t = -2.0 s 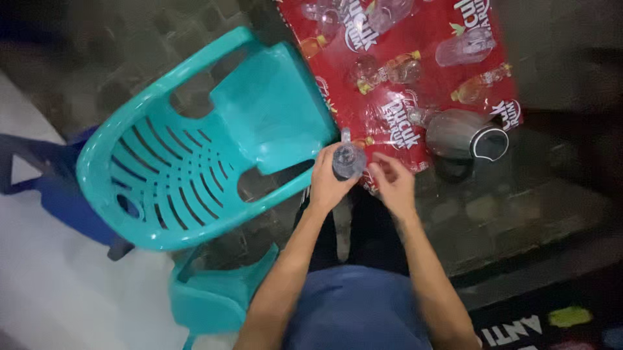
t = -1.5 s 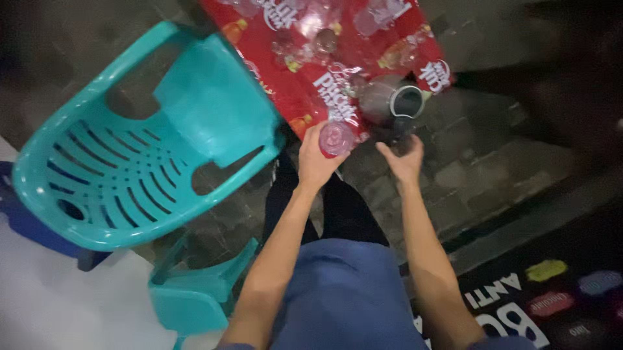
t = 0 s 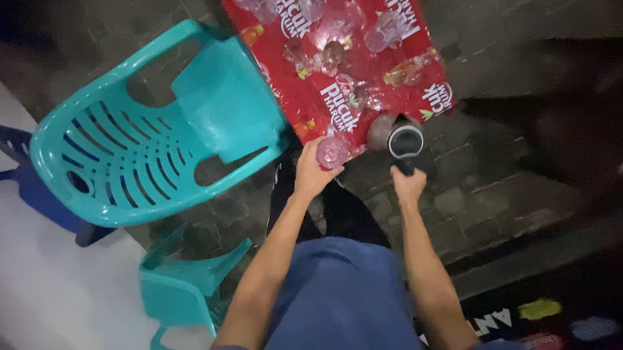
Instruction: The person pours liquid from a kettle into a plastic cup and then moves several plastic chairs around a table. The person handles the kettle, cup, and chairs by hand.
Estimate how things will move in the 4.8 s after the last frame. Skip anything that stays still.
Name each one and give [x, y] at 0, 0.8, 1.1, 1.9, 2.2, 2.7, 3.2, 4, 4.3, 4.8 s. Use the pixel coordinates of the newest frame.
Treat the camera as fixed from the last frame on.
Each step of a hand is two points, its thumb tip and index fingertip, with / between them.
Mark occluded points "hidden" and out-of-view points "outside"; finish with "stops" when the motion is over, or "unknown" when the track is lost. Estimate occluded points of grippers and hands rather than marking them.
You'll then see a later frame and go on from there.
steel kettle with black handle: [397, 138] [399, 156] [401, 160] [420, 170] [428, 158] [421, 150] [416, 148] [417, 158] [421, 161] [418, 164]
clear plastic cup: [332, 153] [339, 136] hidden hidden hidden hidden hidden hidden hidden hidden
clear drinking cup: [359, 95] [359, 95] [359, 95] [367, 113] [359, 130] [342, 146] [336, 156] [332, 171] [333, 177] [334, 180]
left hand: [341, 168]/[325, 137] [345, 155]/[335, 109] [362, 128]/[357, 88] [371, 131]/[373, 96] [360, 153]/[364, 114] [350, 168]/[347, 127] [348, 177]/[342, 137] [344, 188]/[336, 153] [345, 194]/[338, 159] [344, 197]/[337, 162]
right hand: [392, 163]/[398, 167] [393, 188]/[396, 195] [394, 193]/[398, 202] [421, 211]/[431, 207] [445, 202]/[456, 192] [452, 187]/[459, 183] [449, 184]/[460, 169] [453, 194]/[464, 171] [455, 196]/[466, 175] [454, 201]/[469, 183]

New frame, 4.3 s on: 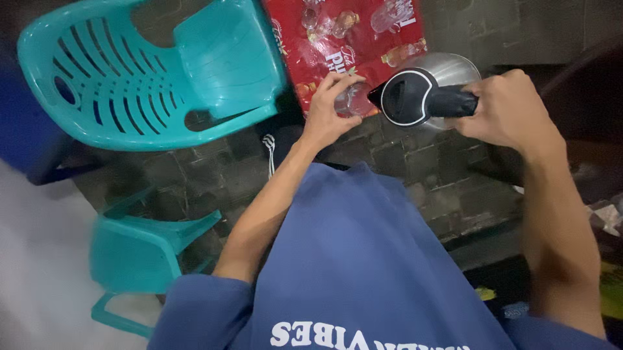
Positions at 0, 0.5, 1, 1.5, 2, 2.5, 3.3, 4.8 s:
steel kettle with black handle: [428, 94] [427, 96] [429, 96] [436, 95] [439, 97] [432, 98] [398, 94] [374, 72]
clear drinking cup: [352, 100] [352, 104] [352, 107] [349, 105] [348, 105] [353, 102] [349, 87] [349, 76]
left hand: [358, 119]/[362, 80] [356, 124]/[359, 85] [356, 126]/[358, 88] [353, 123]/[354, 89] [353, 122]/[354, 88] [358, 121]/[359, 84] [354, 104]/[353, 69] [355, 93]/[352, 57]
right hand: [455, 121]/[465, 104] [453, 125]/[467, 110] [455, 123]/[470, 109] [466, 119]/[480, 108] [471, 122]/[484, 110] [462, 123]/[471, 107] [415, 118]/[421, 119] [386, 85]/[395, 77]

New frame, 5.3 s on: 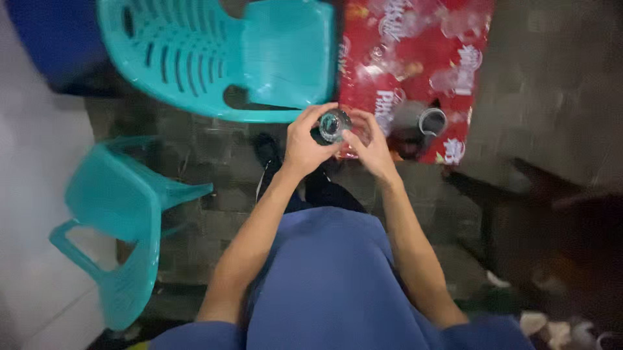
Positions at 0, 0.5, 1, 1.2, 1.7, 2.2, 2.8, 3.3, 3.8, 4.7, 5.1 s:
clear drinking cup: [332, 125] [178, 111] [50, 78] [28, 50] outside outside outside outside outside outside outside
blue plastic armchair: [58, 41] [58, 41] [58, 41] [58, 41] [58, 41] outside outside outside outside outside outside
left hand: [343, 140]/[336, 105] [186, 124]/[153, 90] [51, 82]/[11, 52] [29, 52]/outside outside outside outside outside outside outside outside
right hand: [345, 132]/[351, 112] [196, 111]/[207, 92] [68, 73]/[88, 61] [48, 47]/[70, 39] outside outside outside outside outside outside outside

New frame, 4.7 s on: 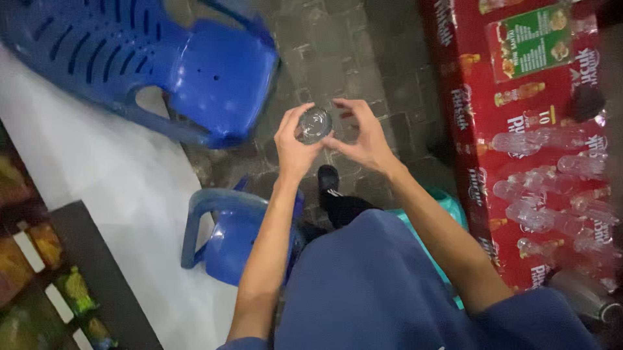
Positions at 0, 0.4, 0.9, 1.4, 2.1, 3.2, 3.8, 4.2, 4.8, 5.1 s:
clear drinking cup: [314, 124] [360, 117] [440, 85] [505, 52] [542, 78] [498, 25] [500, 19] [489, 24] stops
left hand: [330, 134]/[314, 103] [371, 123]/[358, 89] [446, 96]/[458, 56] [508, 57]/[543, 24] [546, 77]/[583, 55] [499, 21]/outside [506, 14]/outside [505, 16]/outside [496, 20]/outside [503, 14]/outside
right hand: [326, 142]/[336, 103] [352, 132]/[375, 95] [440, 92]/[471, 62] [512, 45]/[555, 26] [550, 69]/[596, 60] [505, 9]/[533, 10] [510, 2]/[539, 6] [498, 10]/[524, 11] [493, 9]/[529, 18] [500, 25]/[525, 45]

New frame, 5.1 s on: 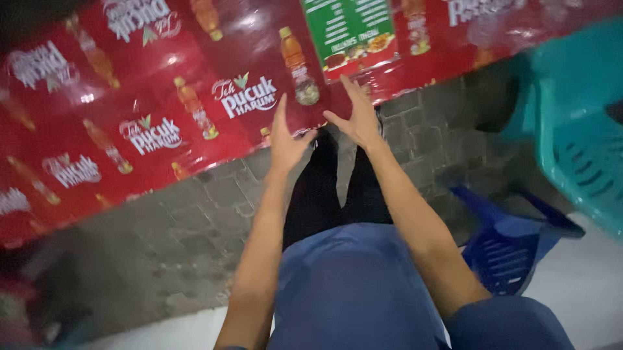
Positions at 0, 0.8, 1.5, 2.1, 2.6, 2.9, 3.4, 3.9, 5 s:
blue plastic armchair: hidden [512, 296] [512, 296] [502, 308] [488, 292] [467, 270] [450, 260] [415, 239] [356, 220]
left hand: [319, 129]/[283, 86] [435, 187]/[444, 174] [487, 300]/[495, 294] [487, 298]/[479, 284] [494, 279]/[470, 248] [453, 257]/[448, 232] [429, 250]/[427, 226] [374, 240]/[363, 215] [324, 267]/[304, 249]
right hand: [323, 113]/[342, 70] [500, 236]/[527, 234] [480, 327]/[502, 342] [481, 302]/[510, 300] [429, 289]/[456, 284] [439, 291]/[447, 286] [422, 293]/[417, 287] [402, 283]/[403, 278] [420, 240]/[426, 230]

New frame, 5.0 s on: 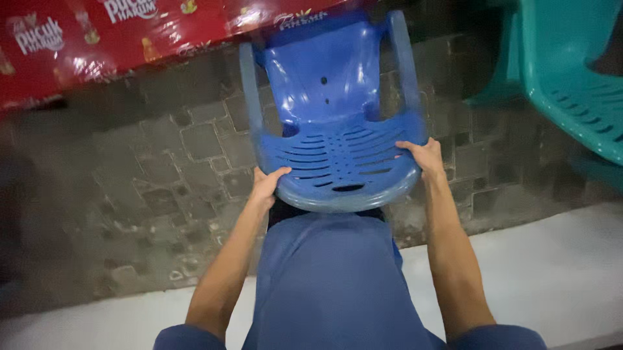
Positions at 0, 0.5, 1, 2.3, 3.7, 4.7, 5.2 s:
blue plastic armchair: [331, 122] [323, 114] [323, 117] [332, 136] [337, 142] stops
left hand: [291, 167]/[272, 157] [293, 161]/[272, 155] [290, 170]/[282, 167] [304, 229]/[326, 203] [301, 198]/[312, 178] [244, 49]/[274, 42] [241, 24]/[269, 9]
right hand: [397, 143]/[405, 140] [384, 132]/[391, 129] [391, 136]/[393, 138] [339, 204]/[365, 211] [341, 209]/[373, 205] [352, 38]/[334, 30] [338, 20]/[317, 15]

